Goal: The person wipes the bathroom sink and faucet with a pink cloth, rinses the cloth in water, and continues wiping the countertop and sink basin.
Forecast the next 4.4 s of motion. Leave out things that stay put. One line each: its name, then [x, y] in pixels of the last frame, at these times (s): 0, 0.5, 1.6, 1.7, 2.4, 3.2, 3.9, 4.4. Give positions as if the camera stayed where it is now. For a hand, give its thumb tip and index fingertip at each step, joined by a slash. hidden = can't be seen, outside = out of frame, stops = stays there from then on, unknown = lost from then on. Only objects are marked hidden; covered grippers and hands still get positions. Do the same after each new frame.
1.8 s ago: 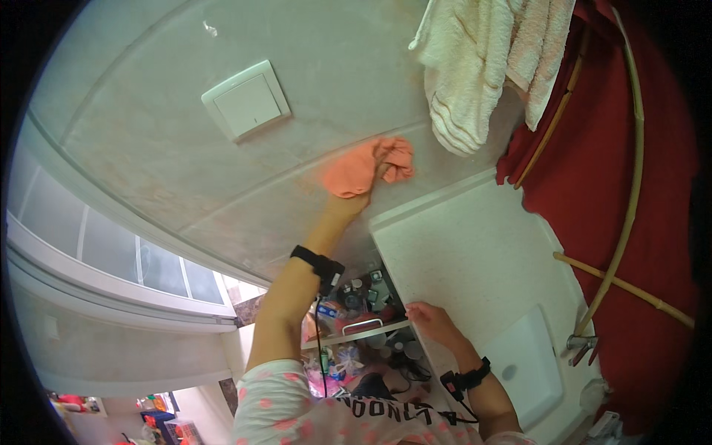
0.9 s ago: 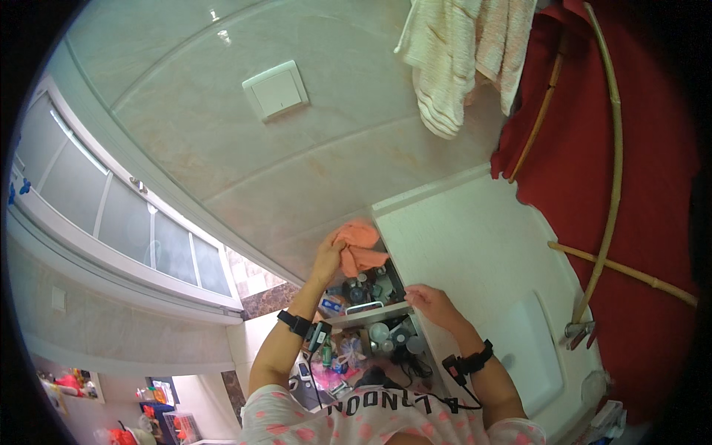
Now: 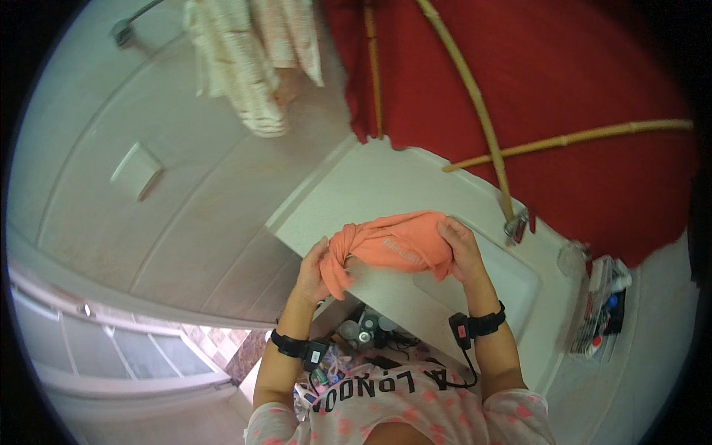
pink cleaning cloth: [389, 241] [481, 273] [469, 293] [470, 293] [450, 300] [451, 291] [448, 300] [460, 302]
left hand: [325, 240]/[349, 236] [432, 245]/[433, 247] [444, 288]/[445, 291] [446, 288]/[445, 292] [448, 288]/[458, 293] [446, 281]/[437, 282] [444, 288]/[451, 290] [462, 286]/[469, 291]
right hand: [443, 223]/[430, 221] [523, 275]/[523, 270] [469, 301]/[470, 289] [463, 307]/[460, 298] [458, 293]/[456, 290] [461, 298]/[465, 293] [453, 298]/[453, 292] [470, 280]/[467, 283]

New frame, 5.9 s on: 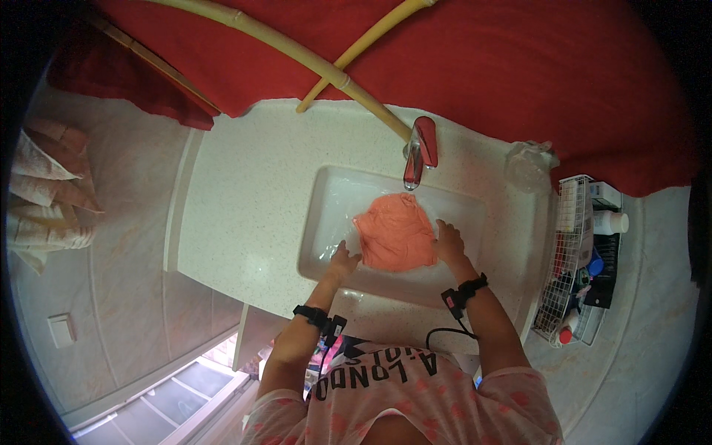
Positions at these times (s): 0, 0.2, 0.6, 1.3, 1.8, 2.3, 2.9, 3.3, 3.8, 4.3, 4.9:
pink cleaning cloth: [395, 233] [400, 234] [417, 234] [447, 211] [361, 185] [413, 195] [352, 179] [341, 198] [334, 200] [333, 201] [347, 191]
left hand: [358, 251]/[351, 245] [360, 251]/[354, 238] [324, 247]/[326, 243] [331, 248]/[331, 245] [335, 244]/[334, 245] [335, 243]/[335, 243] [334, 246]/[335, 244] [328, 246]/[328, 246] stops
right hand: [431, 236]/[439, 231] [413, 240]/[416, 224] [414, 275]/[405, 250] [463, 197]/[462, 191] [366, 172]/[363, 164] [421, 184]/[416, 179] [347, 171]/[350, 165] [334, 199]/[336, 194] [326, 199]/[327, 197] [327, 199]/[327, 194] [336, 186]/[337, 188]

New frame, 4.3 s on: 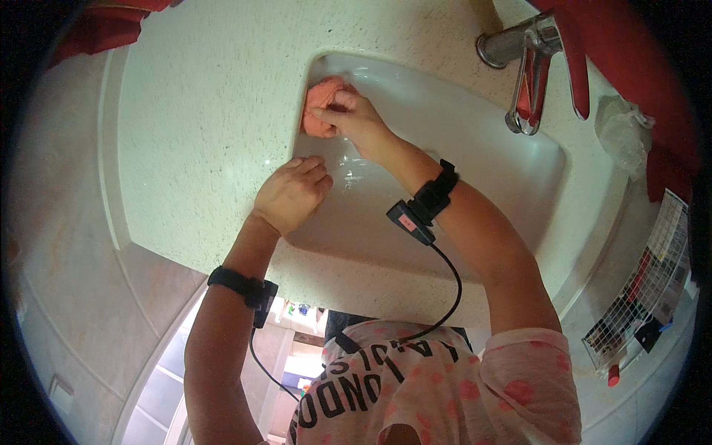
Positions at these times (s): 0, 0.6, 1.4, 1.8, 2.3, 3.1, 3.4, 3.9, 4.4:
pink cleaning cloth: [326, 106] [347, 87] [357, 90] [372, 112] [340, 118] [369, 88] [395, 108] [384, 98] [449, 134]
left hand: [320, 189]/[321, 183] [322, 188]/[324, 182] [321, 189]/[324, 182] [319, 186]/[321, 180] [293, 162]/[310, 122] [300, 165]/[320, 128] [300, 168]/[316, 132] [303, 167]/[323, 132] [296, 164]/[319, 130]
right hand: [316, 106]/[316, 97] [330, 82]/[331, 85] [328, 86]/[330, 78] [341, 137]/[335, 129] [325, 132]/[325, 101] [346, 99]/[333, 79] [390, 130]/[380, 102] [367, 116]/[355, 87] [429, 144]/[422, 122]

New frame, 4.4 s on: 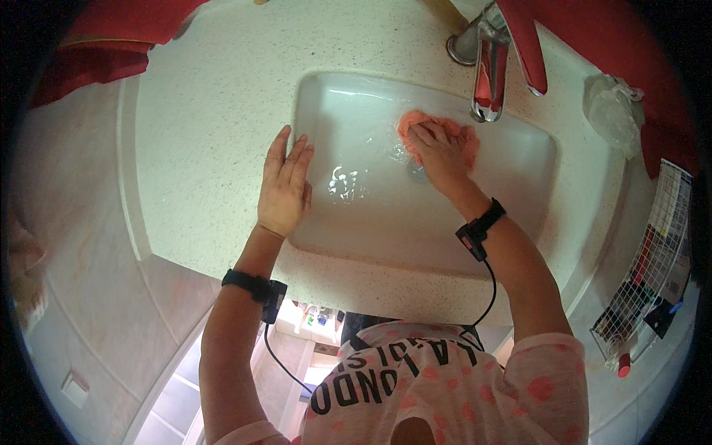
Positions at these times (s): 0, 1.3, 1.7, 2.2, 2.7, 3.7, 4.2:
pink cleaning cloth: [438, 138] [359, 100] [311, 116] [313, 222] [313, 231] [343, 174] [348, 195]
right hand: [421, 149]/[411, 130] [373, 84]/[362, 82] [308, 109]/[308, 102] [301, 232]/[300, 224] [299, 230]/[295, 233] [328, 191]/[321, 185] [321, 207]/[316, 202]

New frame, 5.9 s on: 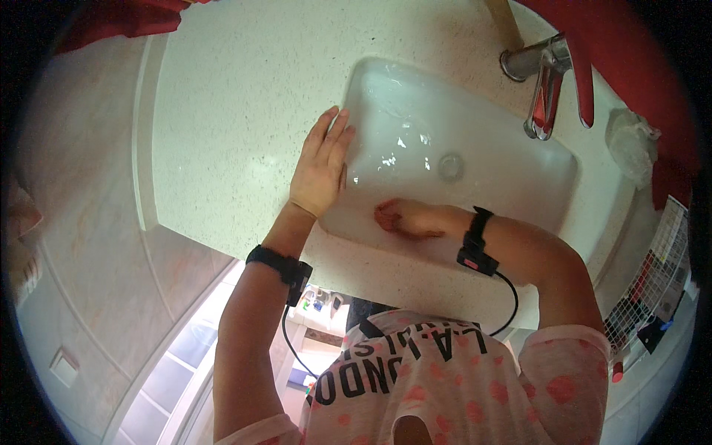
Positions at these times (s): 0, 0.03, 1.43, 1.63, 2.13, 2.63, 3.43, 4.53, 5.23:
pink cleaning cloth: [394, 218] [389, 216] [406, 198] [438, 208] [494, 220] [479, 208] [524, 168] [559, 168] [548, 219]
left hand: [335, 160]/[350, 133] [337, 159]/[352, 132] [336, 157]/[353, 127] [336, 157]/[352, 127] [339, 156]/[354, 126] [340, 155]/[354, 126] [340, 149]/[353, 124] [345, 149]/[356, 127] [346, 148]/[356, 126]
right hand: [385, 222]/[393, 223] [379, 219]/[387, 221] [401, 214]/[388, 208] [429, 225]/[419, 220] [487, 244]/[476, 238] [467, 219]/[456, 209] [533, 182]/[522, 168] [562, 185]/[564, 173] [550, 223]/[550, 219]

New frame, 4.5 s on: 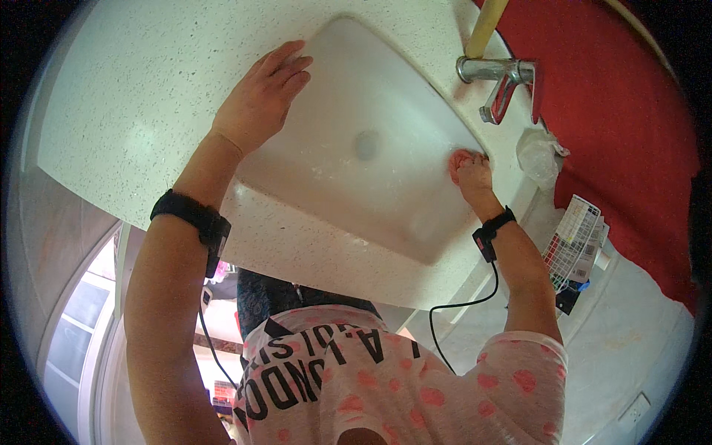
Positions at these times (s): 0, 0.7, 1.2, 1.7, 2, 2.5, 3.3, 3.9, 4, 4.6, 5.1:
pink cleaning cloth: [462, 165] [447, 207] [450, 177] [414, 236] [430, 234] [446, 184] [423, 201] [409, 190] [413, 195] [453, 145] [442, 156]
right hand: [463, 180]/[465, 169] [449, 211]/[449, 208] [449, 191]/[446, 184] [417, 243]/[418, 236] [430, 238]/[439, 234] [447, 192]/[448, 189] [419, 208]/[423, 212] [415, 190]/[418, 181] [415, 189]/[419, 178] [462, 145]/[461, 144] [453, 154]/[452, 151]

